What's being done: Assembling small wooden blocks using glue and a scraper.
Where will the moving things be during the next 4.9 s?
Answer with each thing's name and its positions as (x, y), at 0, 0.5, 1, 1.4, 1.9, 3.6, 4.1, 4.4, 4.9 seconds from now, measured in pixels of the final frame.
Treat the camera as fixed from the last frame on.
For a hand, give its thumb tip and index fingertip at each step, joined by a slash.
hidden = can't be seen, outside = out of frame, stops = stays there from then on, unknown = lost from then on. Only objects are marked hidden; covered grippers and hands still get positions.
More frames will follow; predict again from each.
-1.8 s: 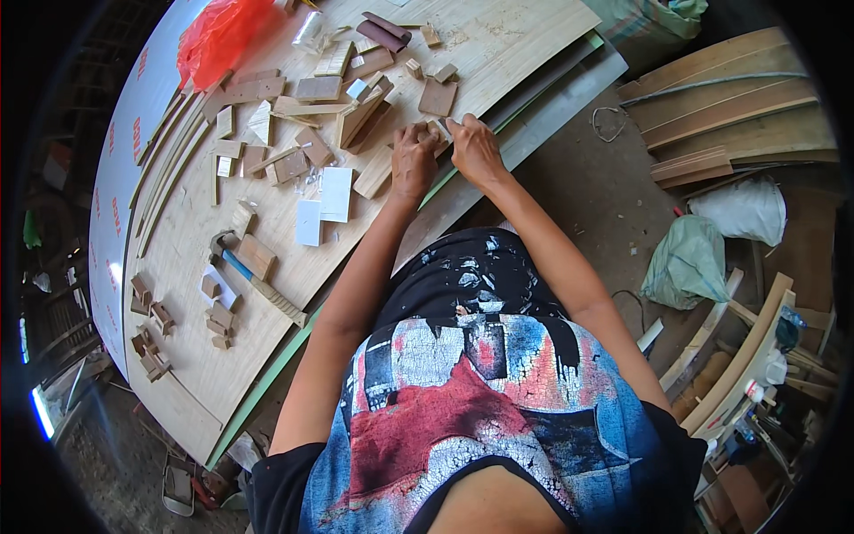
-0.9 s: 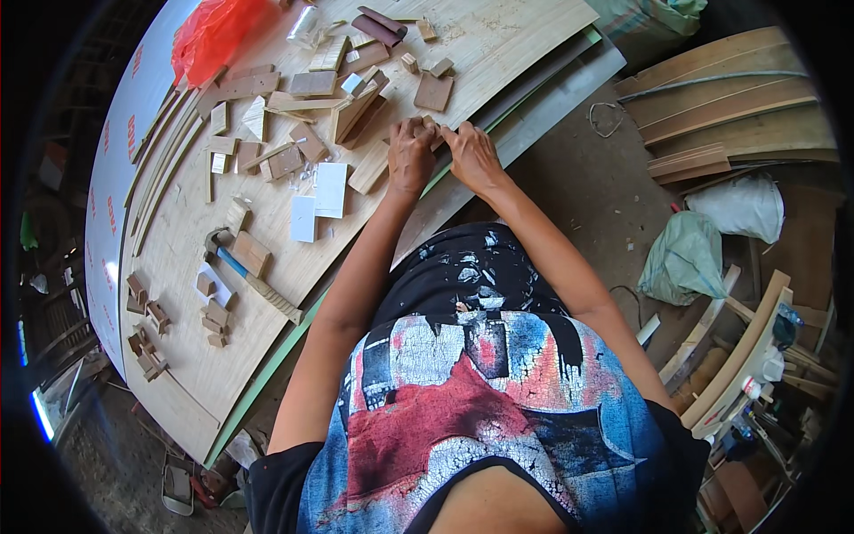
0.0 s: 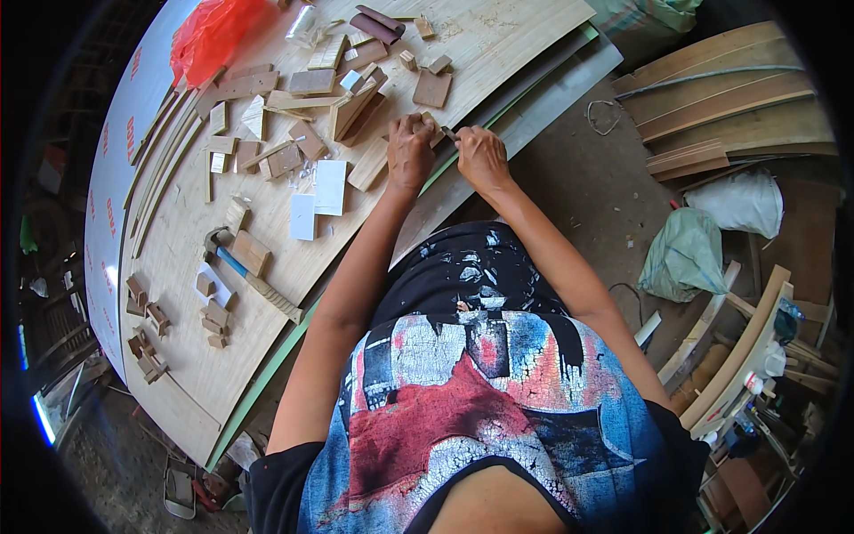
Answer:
flat metal scraper blade: (448, 133) (435, 117) (444, 133) (450, 146) hidden (458, 123) (443, 127) (437, 128) (433, 126)
right hand: (460, 140)/(460, 139) (440, 124)/(444, 120) (448, 135)/(445, 124) (458, 157)/(458, 153) (440, 124)/(443, 120) (467, 137)/(467, 130) (455, 139)/(454, 133) (450, 142)/(447, 134) (448, 141)/(444, 135)

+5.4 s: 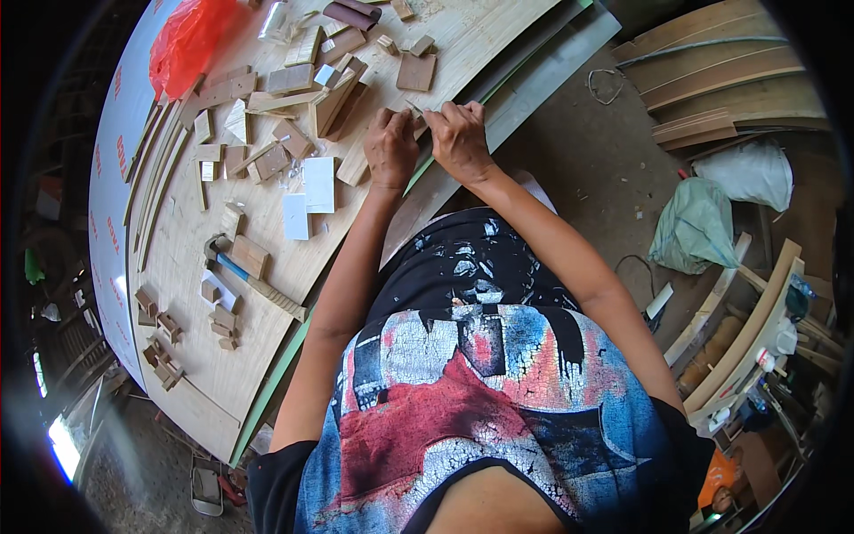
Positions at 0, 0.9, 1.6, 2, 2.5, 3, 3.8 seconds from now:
flat metal scraper blade: (415, 109) (429, 96) (433, 108) (424, 112) (417, 107) (423, 116) (420, 110)
left hand: (411, 122)/(411, 113) (410, 121)/(410, 116) (413, 121)/(399, 102) (414, 124)/(398, 112) (408, 121)/(394, 110) (409, 122)/(400, 111) (413, 126)/(408, 115)
right hand: (436, 125)/(428, 118) (438, 106)/(440, 102) (442, 119)/(443, 110) (435, 124)/(434, 117) (433, 120)/(429, 118) (440, 130)/(437, 131) (435, 128)/(432, 127)

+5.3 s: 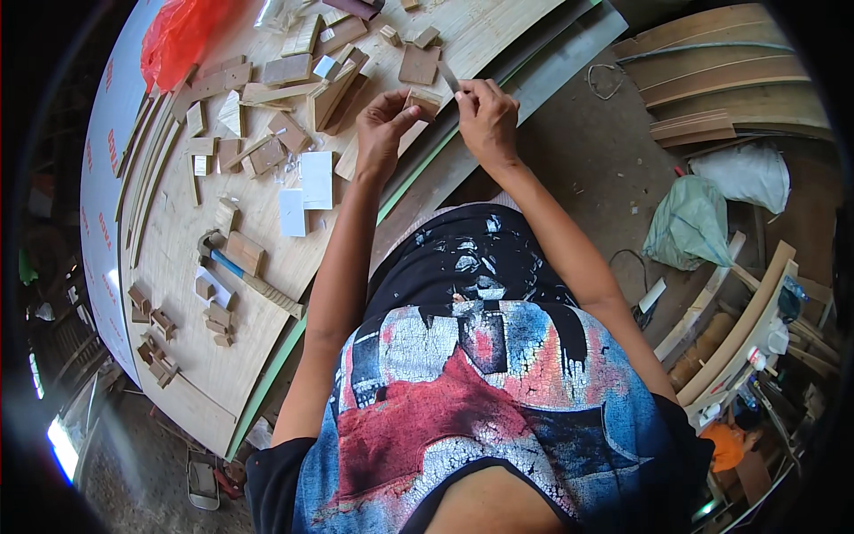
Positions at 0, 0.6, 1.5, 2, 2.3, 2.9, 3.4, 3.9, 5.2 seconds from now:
flat metal scraper blade: (450, 77) (454, 76) (426, 96) (424, 97) (428, 96) (417, 78) (420, 80) (424, 82) (422, 98)
right hand: (459, 95)/(461, 89) (466, 94)/(468, 87) (440, 113)/(438, 105) (438, 111)/(436, 106) (441, 111)/(438, 103) (427, 82)/(427, 80) (433, 88)/(434, 85) (435, 90)/(436, 84) (436, 113)/(433, 105)

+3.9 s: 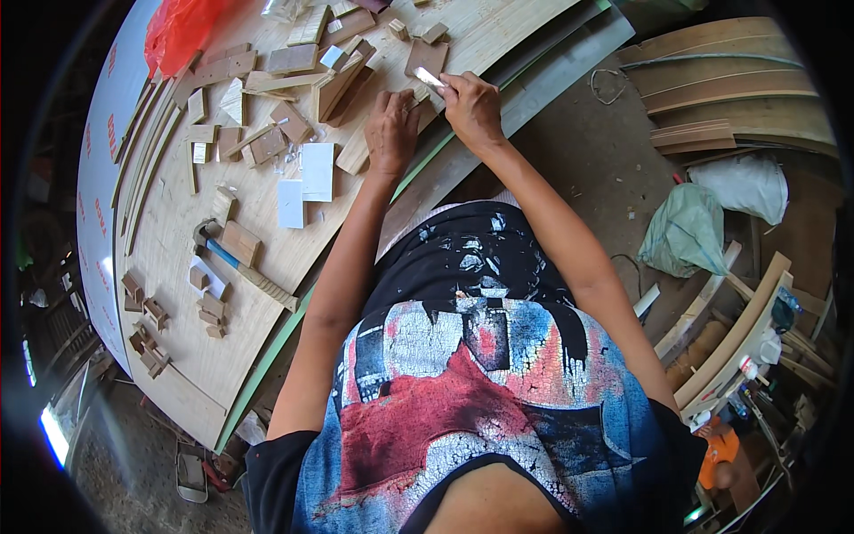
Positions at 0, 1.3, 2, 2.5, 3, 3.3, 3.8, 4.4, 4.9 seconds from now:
flat metal scraper blade: (430, 79) (427, 95) (423, 93) (419, 93) (417, 88) (425, 89) (424, 92) (427, 63) (407, 52)
small wooden block: (419, 103) (418, 106) (416, 104) (417, 102) (417, 103) (419, 105) (419, 104) (414, 89) (408, 87)
left hand: (418, 109)/(410, 92) (413, 110)/(419, 104) (412, 109)/(423, 101) (412, 110)/(423, 100) (411, 106)/(420, 101) (411, 107)/(419, 103) (416, 104)/(421, 105) (398, 83)/(397, 83) (392, 85)/(394, 92)
right hand: (441, 87)/(441, 81) (441, 110)/(438, 102) (437, 111)/(433, 102) (438, 109)/(432, 97) (434, 105)/(432, 99) (439, 100)/(435, 94) (441, 109)/(435, 100) (444, 69)/(440, 68) (433, 59)/(419, 52)

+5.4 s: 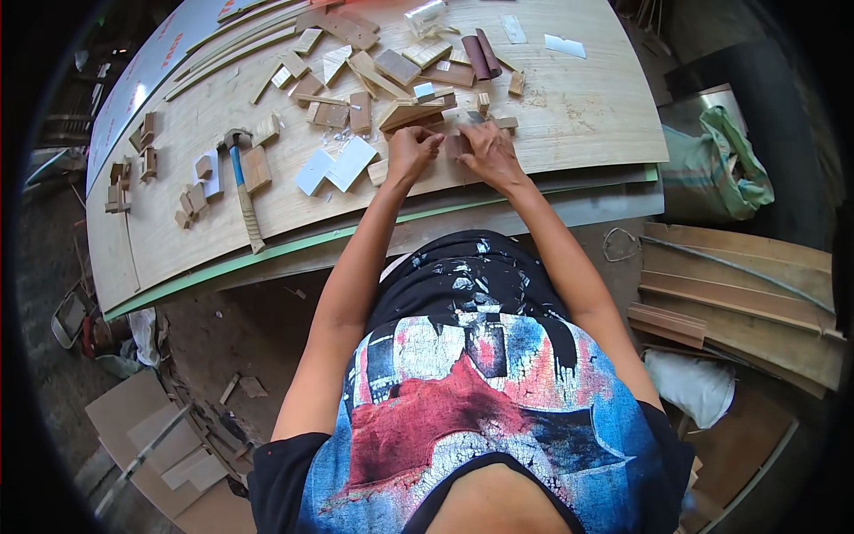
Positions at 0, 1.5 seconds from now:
left hand: (442, 136)/(438, 142) (387, 126)/(374, 119)
right hand: (462, 159)/(459, 130) (458, 104)/(454, 103)

